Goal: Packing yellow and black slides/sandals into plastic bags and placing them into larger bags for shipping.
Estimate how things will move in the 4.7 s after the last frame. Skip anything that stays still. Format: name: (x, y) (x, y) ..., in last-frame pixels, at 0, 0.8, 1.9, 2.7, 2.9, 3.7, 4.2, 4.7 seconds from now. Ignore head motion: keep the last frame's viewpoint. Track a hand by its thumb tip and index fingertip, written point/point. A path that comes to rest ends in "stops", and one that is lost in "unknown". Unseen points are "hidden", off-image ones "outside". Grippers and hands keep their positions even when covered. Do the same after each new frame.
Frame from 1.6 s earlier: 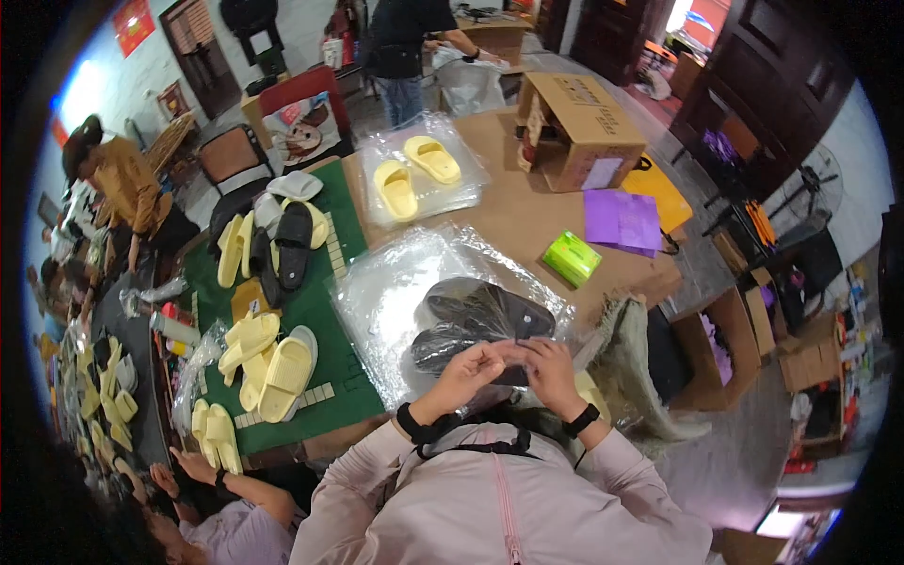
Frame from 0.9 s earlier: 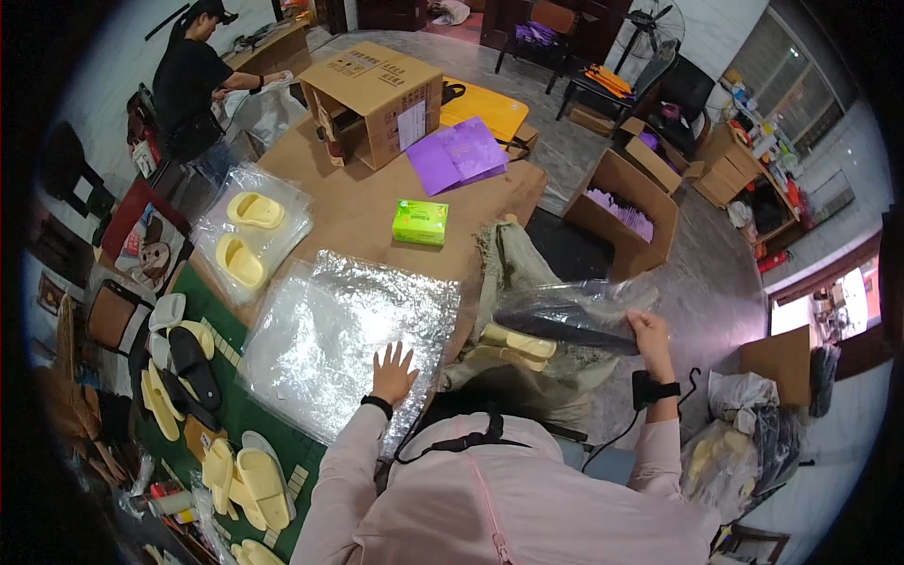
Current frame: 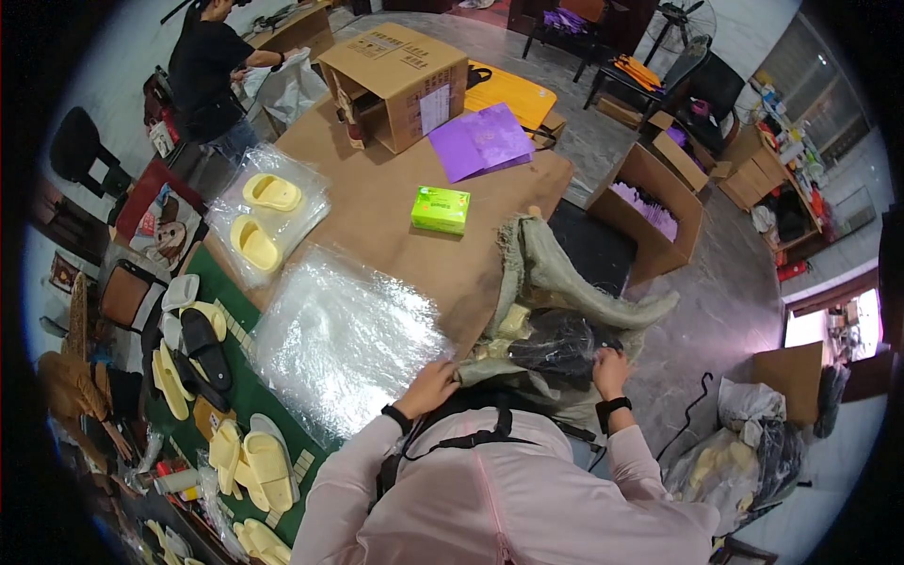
black slides in a clear bag: (557, 343) (557, 350) (522, 347) (522, 347) (522, 347) (522, 347) hidden hidden
green woven sack: (554, 322) (575, 321) (560, 325) (539, 324) (558, 312) (506, 302) stops
stack of clear plastic bags: (347, 339) (347, 339) (347, 339) (347, 339) (372, 320) (370, 315) (360, 326) (348, 340)
left hand: (456, 381)/(454, 370) (481, 399)/(488, 393) (477, 411)/(485, 394) (466, 412)/(451, 405) (469, 409)/(458, 398) (375, 380)/(356, 366) (392, 394)/(371, 387) (395, 405)/(376, 389)
right hand: (599, 359)/(598, 356) (583, 366)/(576, 352) (560, 407)/(577, 404) (523, 345)/(521, 333) (472, 305)/(477, 304) (408, 378)/(389, 335) (403, 350)/(389, 339) (375, 349)/(376, 346)

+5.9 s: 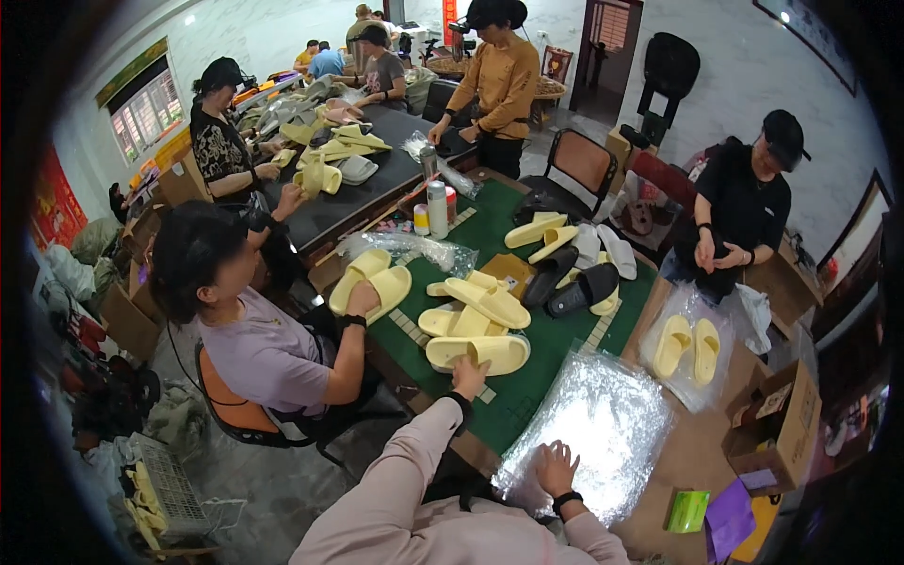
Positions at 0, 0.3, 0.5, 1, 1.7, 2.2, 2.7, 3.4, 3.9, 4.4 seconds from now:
yellow slide: (477, 353) (510, 369) (534, 381) (600, 446) (603, 439) (608, 448) (619, 455) (632, 475) stops
yellow slide: (459, 323) (518, 324) (553, 344) (577, 392) (604, 449) (578, 420) (582, 421) (601, 442) (597, 448) (610, 452)
left hand: (489, 364)/(471, 358) (529, 365)/(530, 361) (548, 376)/(555, 372) (593, 424)/(605, 426) (579, 416)/(593, 420) (581, 426)/(597, 426) (607, 434)/(609, 450) (550, 444)/(550, 440) (586, 458)/(594, 452) (612, 463)/(620, 459)
right hand: (537, 467)/(546, 447) (539, 472)/(551, 455) (541, 470)/(549, 455) (546, 472)/(547, 466) (596, 476)/(634, 482) (600, 465)/(598, 451) (607, 482)/(617, 467) (616, 506)/(624, 486) (619, 492)/(628, 478) (624, 480)/(638, 465)

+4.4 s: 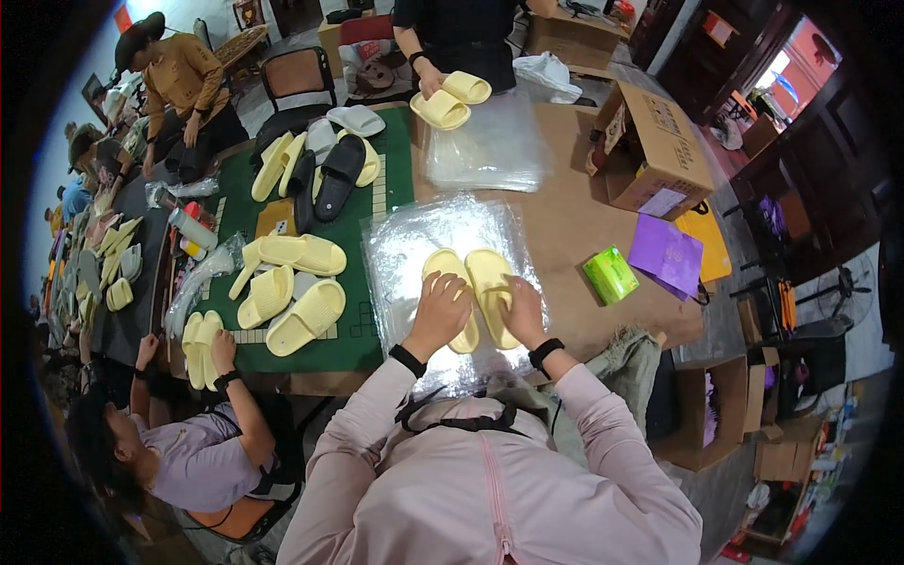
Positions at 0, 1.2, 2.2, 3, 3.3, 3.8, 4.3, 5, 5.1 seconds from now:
left hand: (469, 301)/(472, 292) (500, 309)/(508, 291) (510, 388)/(532, 361) (508, 390)/(538, 351) (514, 391)/(540, 355) (502, 331)/(497, 298) (512, 361)/(526, 338) (512, 388)/(531, 342) (509, 387)/(527, 342)
right hand: (511, 300)/(511, 277) (449, 353)/(442, 322) (526, 366)/(520, 325) (470, 362)/(458, 328) (467, 360)/(461, 332) (478, 298)/(472, 285) (480, 266)/(467, 270) (447, 329)/(436, 312) (445, 328)/(434, 311)

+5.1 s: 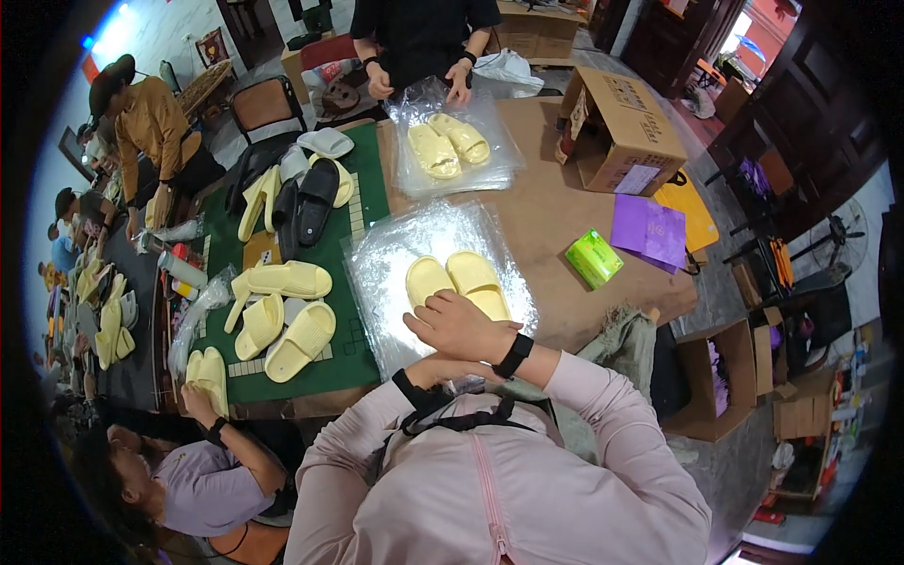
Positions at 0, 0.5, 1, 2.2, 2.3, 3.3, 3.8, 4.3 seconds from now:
yellow slide: (477, 288) (477, 288) (477, 288) (479, 287) (479, 287) (511, 300) (499, 346) (473, 354)
yellow slide: (429, 288) (429, 288) (429, 288) (437, 305) (438, 306) (493, 337) (512, 383) (490, 390)
left hand: (498, 383)/(511, 336) (505, 387)/(524, 335) (510, 390)/(531, 339) (438, 383)/(438, 360) (436, 386)/(437, 363) (434, 355)/(433, 352) (424, 341)/(423, 340) (434, 321)/(433, 317)
right hand: (427, 333)/(413, 318) (414, 326)/(408, 315) (408, 332)/(402, 322) (449, 317)/(449, 301) (448, 317)/(448, 298) (518, 326)/(510, 321) (532, 369)/(517, 370) (510, 381)/(490, 378)

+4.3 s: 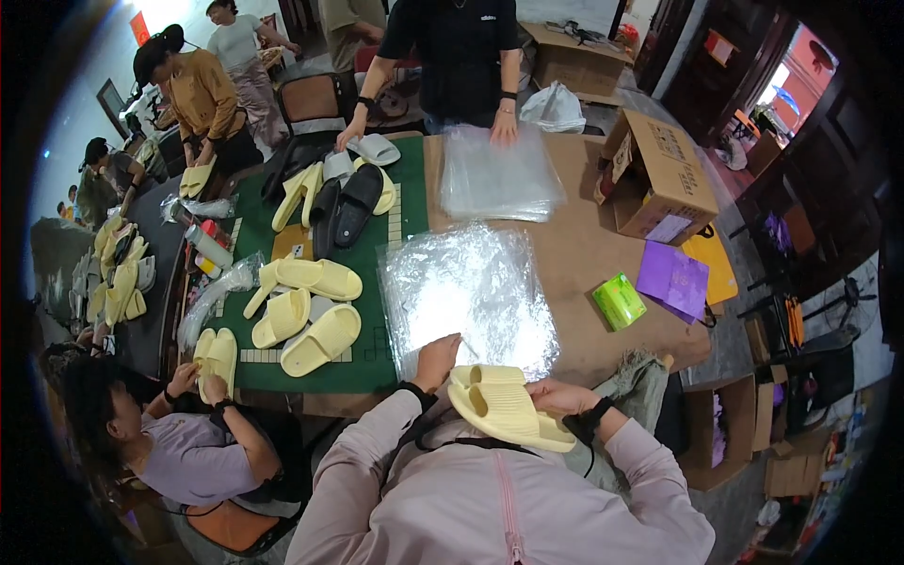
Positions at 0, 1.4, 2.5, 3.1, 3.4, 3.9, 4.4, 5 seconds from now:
green woven sack: (633, 395) (633, 395) (633, 395) (633, 395) (625, 445) (621, 447) stops
yellow slide: (494, 379) (535, 297) (638, 359) (617, 457) (614, 432) (609, 438) (595, 430) (590, 439)
yellow slide: (508, 415) (485, 308) (600, 380) (593, 470) (578, 442) (590, 439) (575, 430) (578, 428)
clear plastic bag: (469, 308) (499, 309) (618, 371) (612, 468) (598, 441) (599, 438) (588, 429) (591, 434)
left hand: (459, 341)/(458, 337) (509, 387)/(524, 378) (564, 367)/(576, 355) (491, 415)/(516, 395) (480, 438)/(491, 425) (464, 428)/(471, 421) (461, 426)/(470, 422) (477, 422)/(486, 412)
right hand: (527, 408)/(508, 404) (505, 335)/(504, 315) (633, 417)/(652, 402) (629, 481)/(636, 472) (604, 465)/(608, 451) (623, 458)/(629, 451) (603, 446)/(611, 448) (518, 460)/(531, 450)

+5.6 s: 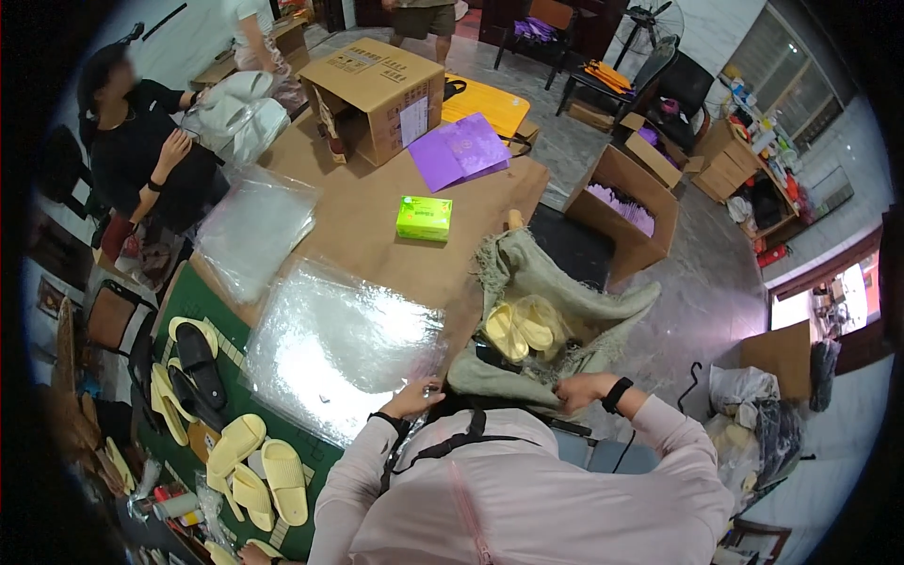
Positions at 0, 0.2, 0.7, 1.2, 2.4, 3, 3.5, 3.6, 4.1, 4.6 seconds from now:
green woven sack: (544, 325) (539, 322) (535, 318) (544, 314) (510, 288) stops
stack of clear plastic bags: (346, 350) (346, 350) (334, 357) (342, 355) (333, 365) (335, 351) stops
pair of yellow slides: hidden hidden hidden hidden (264, 465) (275, 466) (269, 436) (268, 438) (269, 410) (328, 381)
left hand: (444, 398)/(442, 389) (443, 385)/(436, 383) (405, 380)/(398, 365) (400, 384)/(390, 367) (397, 405)/(384, 386) (295, 463)/(270, 476) (268, 433)/(250, 443) (268, 434)/(250, 443) (268, 436)/(265, 410) (308, 381)/(320, 366)
right hand: (563, 413)/(562, 402) (507, 392)/(517, 385) (484, 402)/(484, 398) (487, 357)/(478, 355) (421, 367)/(396, 358) (399, 407)/(375, 390) (398, 415)/(372, 397) (399, 417)/(373, 399) (400, 415)/(373, 399) (385, 392)/(365, 371)

